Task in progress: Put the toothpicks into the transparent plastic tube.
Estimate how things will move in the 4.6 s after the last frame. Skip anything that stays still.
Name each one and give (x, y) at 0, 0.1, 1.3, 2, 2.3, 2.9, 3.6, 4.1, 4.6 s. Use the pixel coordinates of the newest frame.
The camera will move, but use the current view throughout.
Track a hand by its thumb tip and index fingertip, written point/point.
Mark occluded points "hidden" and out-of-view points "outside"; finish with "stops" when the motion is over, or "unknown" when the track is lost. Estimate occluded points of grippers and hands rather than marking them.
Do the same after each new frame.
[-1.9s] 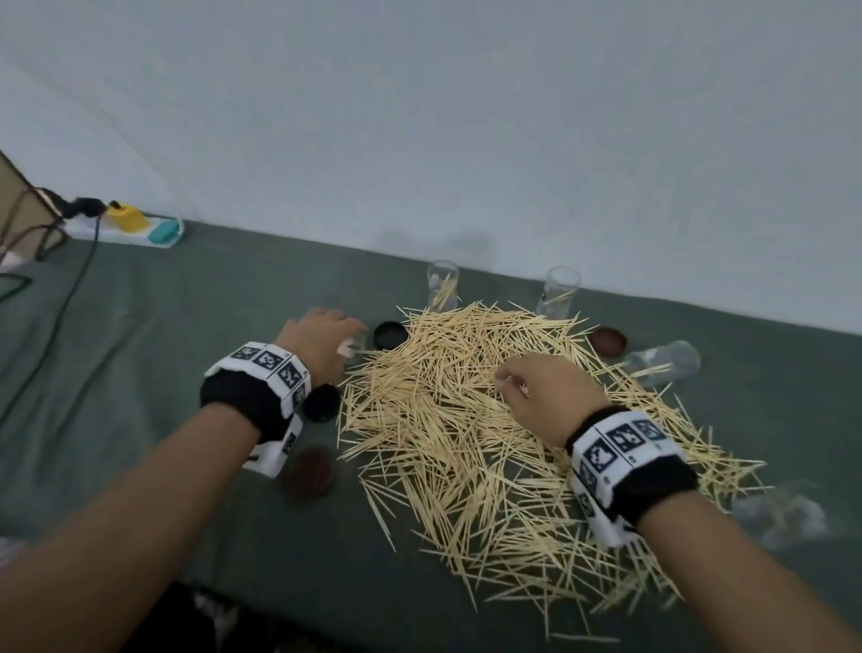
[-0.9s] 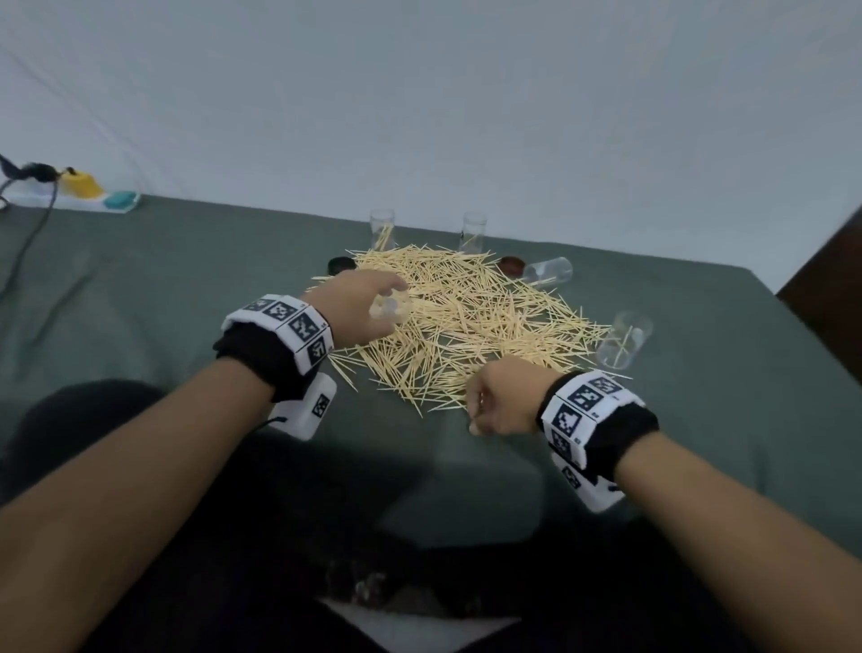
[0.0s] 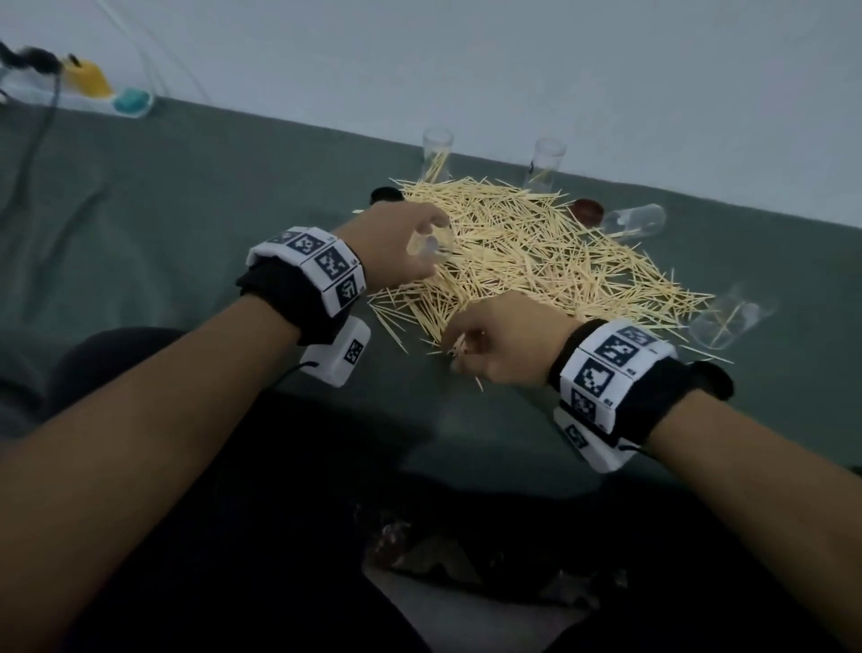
clear plastic tube: (426, 245) (428, 243) (455, 211) (453, 208) (457, 210) (446, 204) (453, 208) (448, 206) (447, 202)
left hand: (440, 262)/(447, 223) (443, 259)/(449, 222) (462, 227)/(476, 186) (465, 227)/(473, 183) (469, 230)/(478, 187) (461, 225)/(468, 181) (465, 229)/(474, 184) (460, 227)/(469, 182) (462, 221)/(470, 178)
right hand: (454, 363)/(444, 352) (453, 369)/(440, 359) (486, 304)/(480, 266) (496, 295)/(488, 225) (494, 268)/(486, 246) (502, 281)/(486, 206) (511, 273)/(500, 229) (493, 279)/(483, 245) (497, 279)/(484, 243)

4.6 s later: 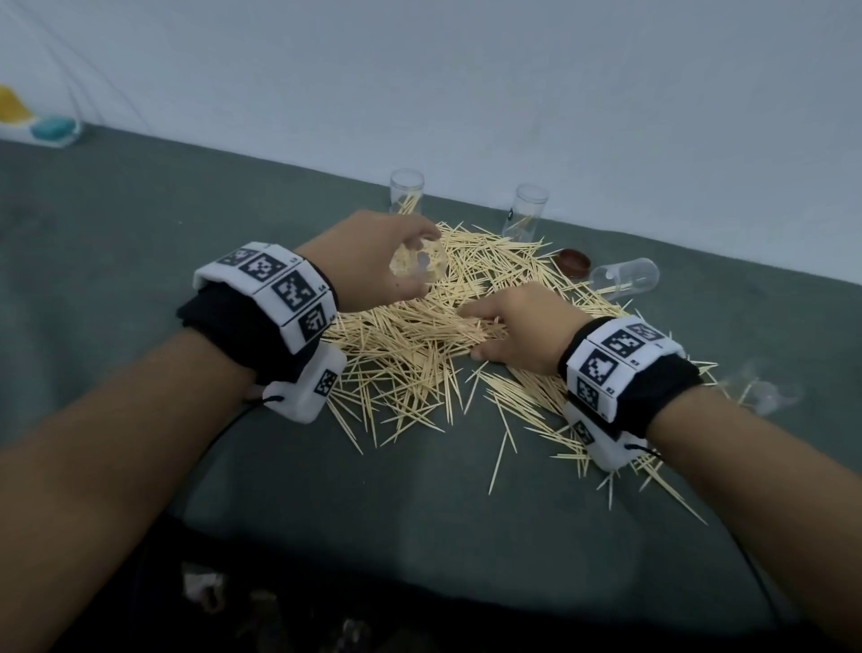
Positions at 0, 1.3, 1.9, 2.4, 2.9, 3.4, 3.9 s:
clear plastic tube: (414, 263) (402, 265) (413, 270) (433, 277) (436, 279) stops
small bunch of toothpicks: (478, 327) (517, 259) (475, 265) (466, 269) (466, 272) (469, 277) (462, 281)
left hand: (431, 286)/(441, 235) (418, 294)/(423, 245) (435, 299)/(431, 245) (459, 309)/(455, 259) (465, 311)/(460, 263) stops
right hand: (473, 352)/(458, 307) (496, 273)/(493, 249) (473, 278)/(467, 255) (468, 283)/(455, 268) (470, 286)/(455, 277) (467, 287)/(464, 282) (462, 289)/(461, 269)

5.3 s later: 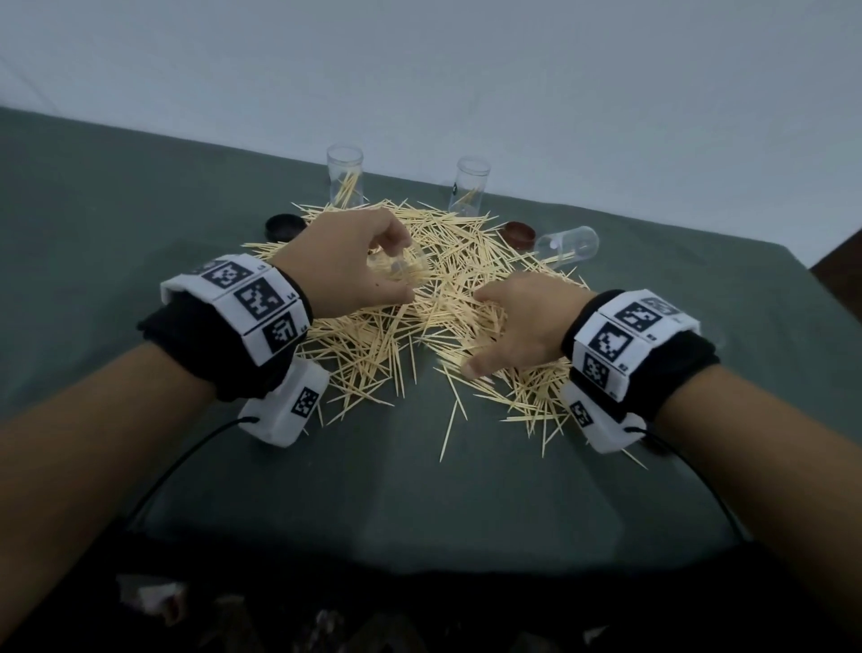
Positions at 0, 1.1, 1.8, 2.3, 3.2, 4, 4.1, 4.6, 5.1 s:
clear plastic tube: (395, 267) (393, 265) (392, 264) (382, 253) (366, 244) (385, 247) (386, 246) (386, 246) (391, 250)
small bunch of toothpicks: (480, 323) (473, 295) (468, 296) (477, 278) (477, 233) (433, 246) (425, 246) (424, 247) (409, 251)
left hand: (419, 293)/(409, 247) (417, 296)/(410, 246) (416, 291)/(406, 243) (412, 285)/(401, 234) (388, 272)/(391, 218) (415, 278)/(410, 226) (416, 276)/(411, 227) (417, 274)/(407, 223) (420, 275)/(412, 228)
right hand: (461, 372)/(476, 293) (478, 314)/(468, 280) (470, 309)/(462, 274) (474, 293)/(473, 268) (466, 245)/(463, 230) (426, 254)/(423, 236) (423, 254)/(415, 236) (426, 262)/(422, 235) (428, 260)/(415, 239)

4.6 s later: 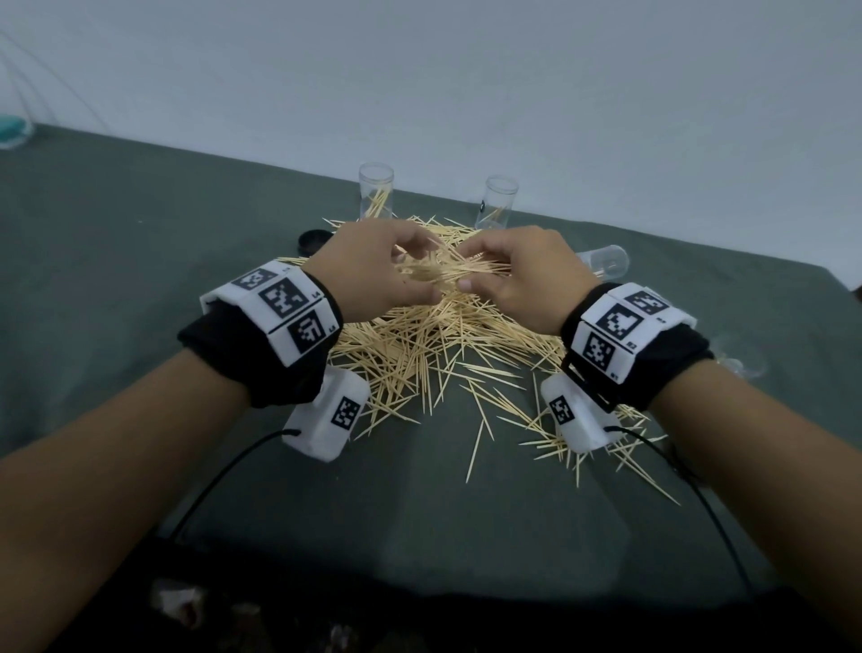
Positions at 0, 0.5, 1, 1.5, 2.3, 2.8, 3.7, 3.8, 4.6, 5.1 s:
clear plastic tube: (416, 264) (421, 268) (416, 267) (419, 270) (422, 270) (417, 265) (367, 266) (362, 269) (369, 255) (387, 260)
left hand: (446, 292)/(437, 242) (450, 293)/(442, 247) (445, 289)/(433, 249) (446, 296)/(437, 248) (453, 294)/(443, 251) (448, 288)/(436, 244) (394, 299)/(385, 244) (390, 303)/(381, 245) (397, 284)/(385, 232) (412, 288)/(402, 240)
right hand: (456, 281)/(452, 254) (457, 278)/(445, 258) (458, 277)/(443, 263) (457, 272)/(451, 254) (453, 275)/(445, 254) (466, 272)/(450, 258) (415, 374)/(392, 370) (388, 439)/(357, 430) (447, 335)/(474, 319) (446, 342)/(446, 291)

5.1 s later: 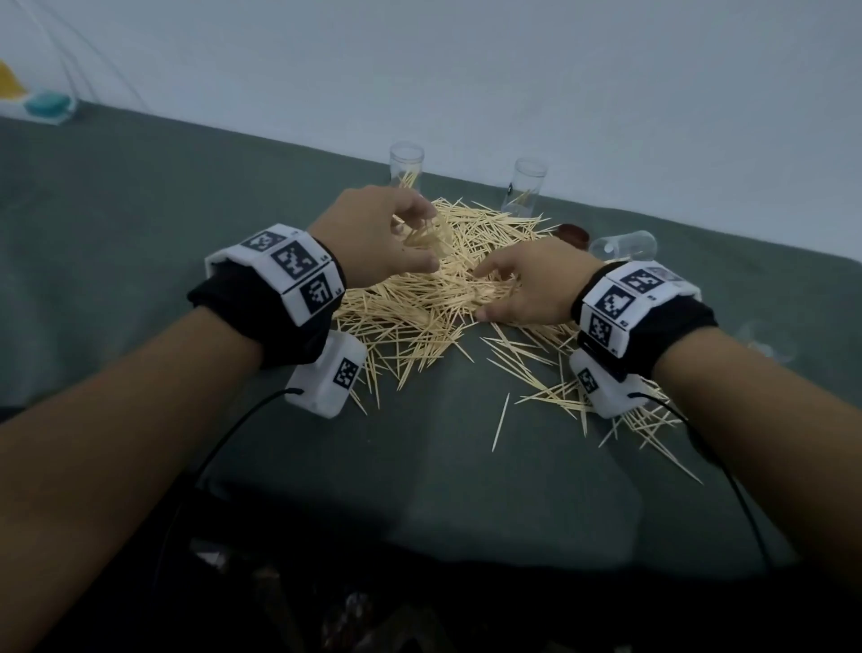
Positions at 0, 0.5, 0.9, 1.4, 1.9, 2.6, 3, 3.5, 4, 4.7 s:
small bunch of toothpicks: (482, 289) (494, 293) (490, 290) (493, 291) (489, 280) (507, 251) (510, 229) (492, 226) (479, 229) (463, 234)
right hand: (472, 318)/(472, 270) (484, 322)/(479, 269) (487, 315)/(472, 268) (490, 310)/(484, 276) (489, 297)/(478, 263) (502, 261)/(498, 242) (506, 241)/(501, 221) (489, 238)/(483, 218) (483, 242)/(476, 221) (474, 245)/(464, 225)

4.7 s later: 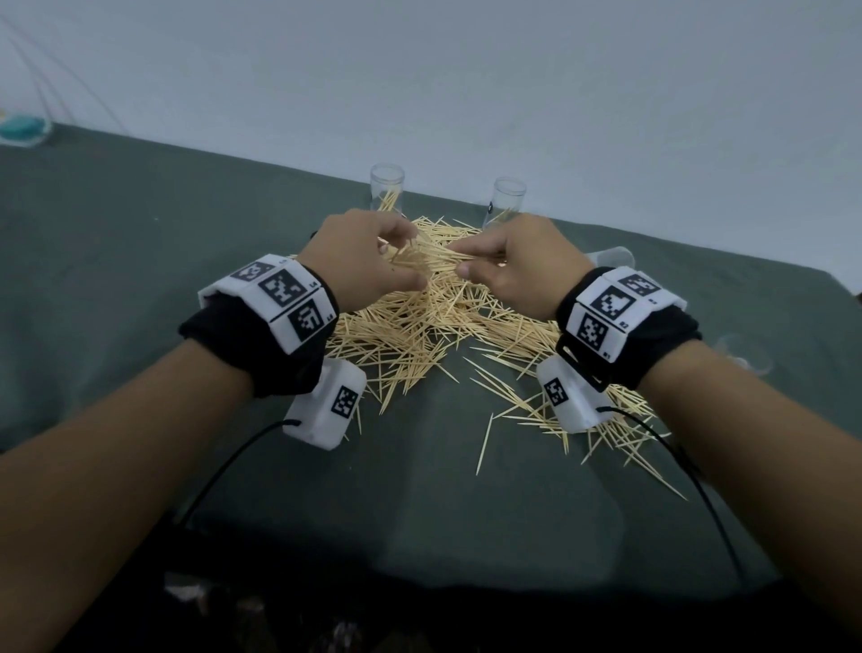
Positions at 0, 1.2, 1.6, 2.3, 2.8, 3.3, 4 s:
clear plastic tube: (404, 253) (420, 264) (416, 267) (424, 266) (425, 268) (428, 268) (438, 271)
left hand: (432, 280)/(417, 234) (451, 292)/(443, 255) (447, 292)/(432, 244) (454, 292)/(442, 247) (454, 295)/(444, 253) (458, 296)/(447, 256) (467, 301)/(456, 256)
right hand: (456, 266)/(445, 246) (454, 267)/(432, 252) (450, 274)/(446, 237) (452, 263)/(446, 256) (452, 266)/(440, 259) (446, 266)/(450, 255) (485, 241)/(488, 235)

